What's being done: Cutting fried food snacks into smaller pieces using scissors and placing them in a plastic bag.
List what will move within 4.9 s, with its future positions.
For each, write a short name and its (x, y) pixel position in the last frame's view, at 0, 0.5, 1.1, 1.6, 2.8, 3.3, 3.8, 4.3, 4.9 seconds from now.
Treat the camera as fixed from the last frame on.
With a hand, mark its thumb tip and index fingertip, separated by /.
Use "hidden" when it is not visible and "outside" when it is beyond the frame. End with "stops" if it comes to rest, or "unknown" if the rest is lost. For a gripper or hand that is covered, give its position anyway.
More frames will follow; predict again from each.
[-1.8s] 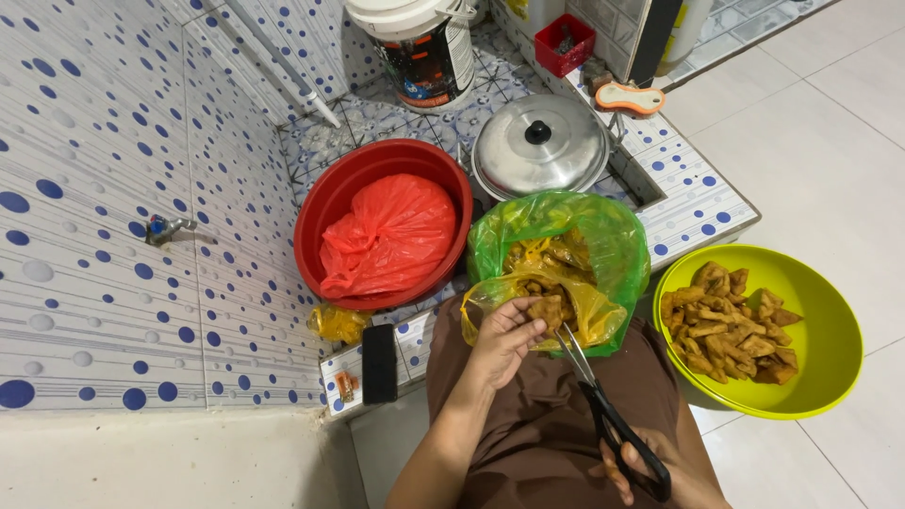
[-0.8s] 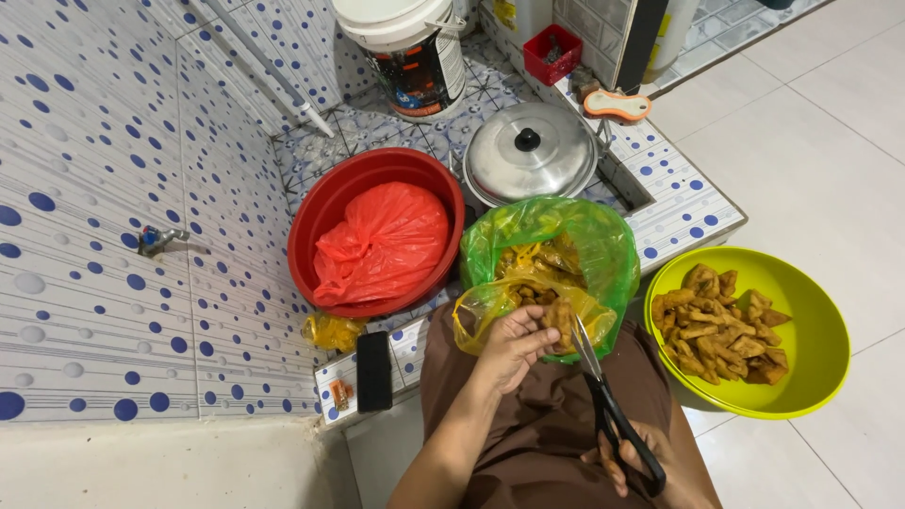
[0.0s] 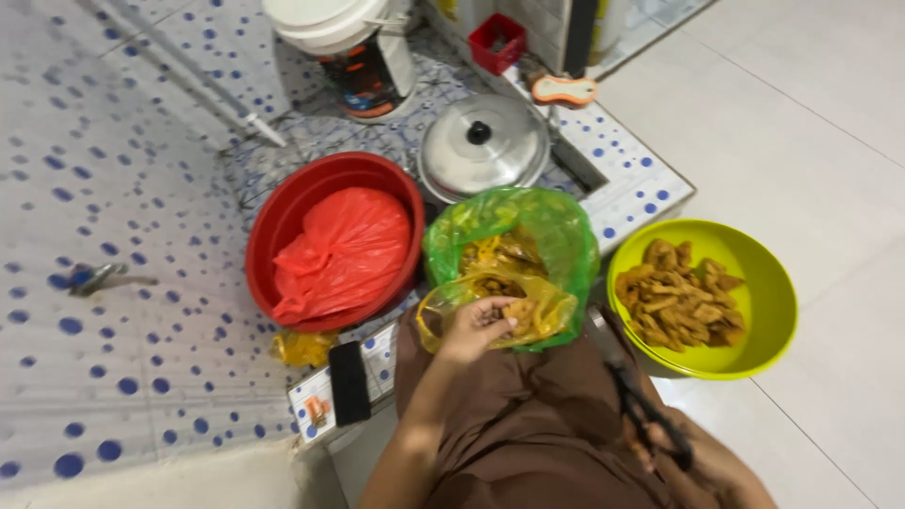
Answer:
black-handled scissors: (635, 399) (744, 343) (685, 332) (675, 338) (564, 402) (559, 404) (560, 401) (559, 393) (561, 393)
fried tofu piece: (520, 315) (637, 274) hidden hidden hidden hidden hidden hidden hidden
fried tofu piece: hidden hidden hidden hidden (486, 320) (490, 321) (494, 319) (507, 316) (508, 314)
left hand: (519, 324)/(520, 303) (642, 297)/(645, 263) (497, 311)/(500, 318) (508, 302)/(516, 295) (476, 322)/(480, 297) (485, 334)/(488, 298) (492, 328)/(489, 295) (507, 329)/(503, 297) (506, 326)/(503, 295)
right hand: (652, 429)/(633, 441) (758, 388)/(740, 410) (707, 377)/(672, 389) (695, 382)/(659, 400) (585, 454)/(579, 456) (584, 448)/(577, 459) (588, 440)/(582, 459) (589, 433)/(576, 453) (572, 432)/(582, 451)

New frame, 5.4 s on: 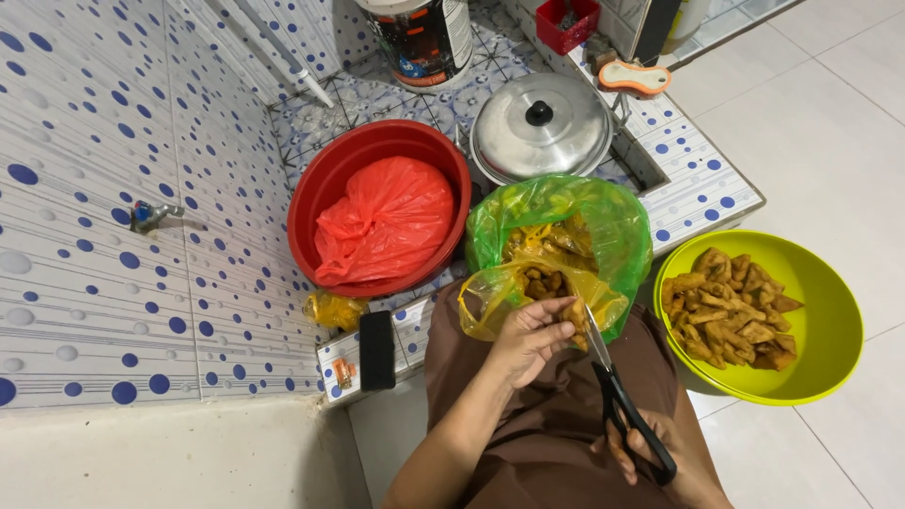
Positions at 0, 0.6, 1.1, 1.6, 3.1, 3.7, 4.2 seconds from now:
black-handled scissors: (611, 383) (634, 390) (808, 370) (761, 360) (631, 391) (614, 409) (612, 406)
fried tofu piece: (574, 318) (573, 319) (700, 314) hidden hidden hidden hidden
fried tofu piece: hidden hidden hidden hidden (561, 329) (556, 305) (562, 312)
left hand: (572, 330)/(575, 299) (568, 328)/(576, 300) (686, 312)/(693, 289) (541, 296)/(552, 291) (550, 341)/(559, 314) (547, 319)/(557, 290) (558, 325)/(565, 292)
right hand: (621, 425)/(615, 443) (662, 431)/(641, 451) (826, 422)/(762, 431) (781, 408)/(723, 418) (645, 431)/(639, 443) (637, 457)/(626, 465) (632, 444)/(615, 463)

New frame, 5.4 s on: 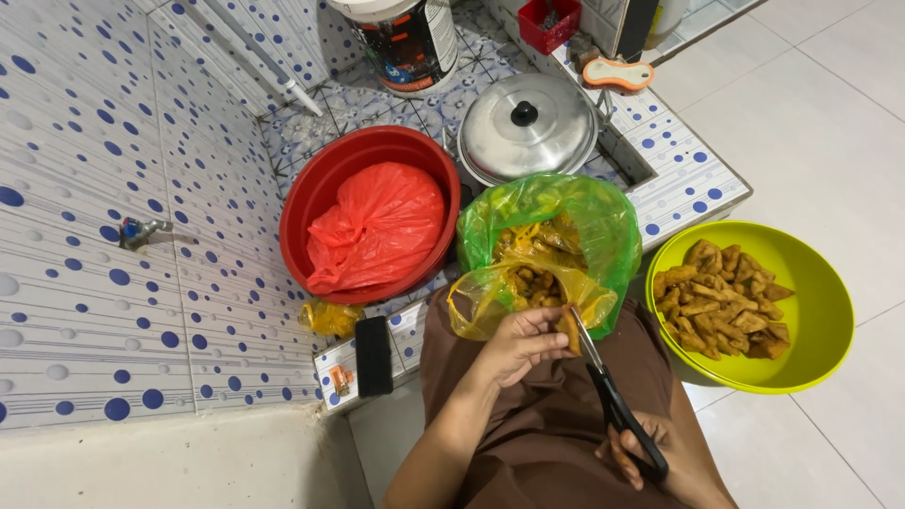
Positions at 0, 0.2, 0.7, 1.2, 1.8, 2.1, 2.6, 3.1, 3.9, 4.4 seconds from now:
black-handled scissors: (607, 386) (605, 386) (756, 365) (825, 368) (759, 345) (770, 351) (757, 356) (741, 353) (591, 398) (594, 404)
fried tofu piece: (568, 328) (567, 328) (598, 333) (690, 272) hidden hidden hidden hidden hidden hidden
left hand: (566, 343)/(575, 312) (566, 342)/(575, 310) (589, 337)/(602, 316) (659, 299)/(676, 271) (539, 299)/(547, 297) (556, 289)/(557, 300) (537, 281)/(546, 293) (556, 295)/(559, 298) (516, 311)/(519, 285) (518, 307)/(522, 281)
right hand: (616, 429)/(618, 447) (614, 428)/(623, 447) (772, 417)/(736, 415) (839, 403)/(773, 407) (770, 379)/(744, 397) (785, 388)/(749, 403) (769, 388)/(742, 407) (751, 388)/(729, 406) (615, 438)/(596, 445) (622, 445)/(603, 453)

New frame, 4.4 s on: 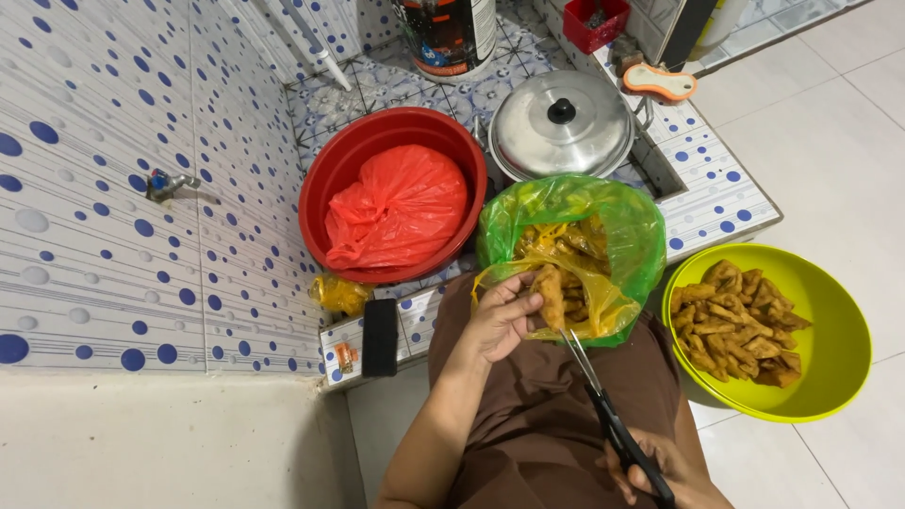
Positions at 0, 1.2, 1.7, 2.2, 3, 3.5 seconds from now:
black-handled scissors: (602, 404) (609, 403) (605, 393) (618, 391) (640, 401) (840, 395)
fried tofu piece: (549, 296) (557, 297) (567, 304) (582, 327) (586, 309) (729, 333)
left hand: (541, 300)/(546, 275) (550, 307)/(555, 275) (561, 317)/(567, 288) (576, 333)/(585, 299) (582, 320)/(591, 293) (712, 337)/(712, 309)
right hand: (628, 448)/(605, 453) (634, 449)/(618, 463) (626, 440)/(611, 451) (631, 435)/(613, 453) (675, 456)/(630, 410) (860, 454)/(805, 468)

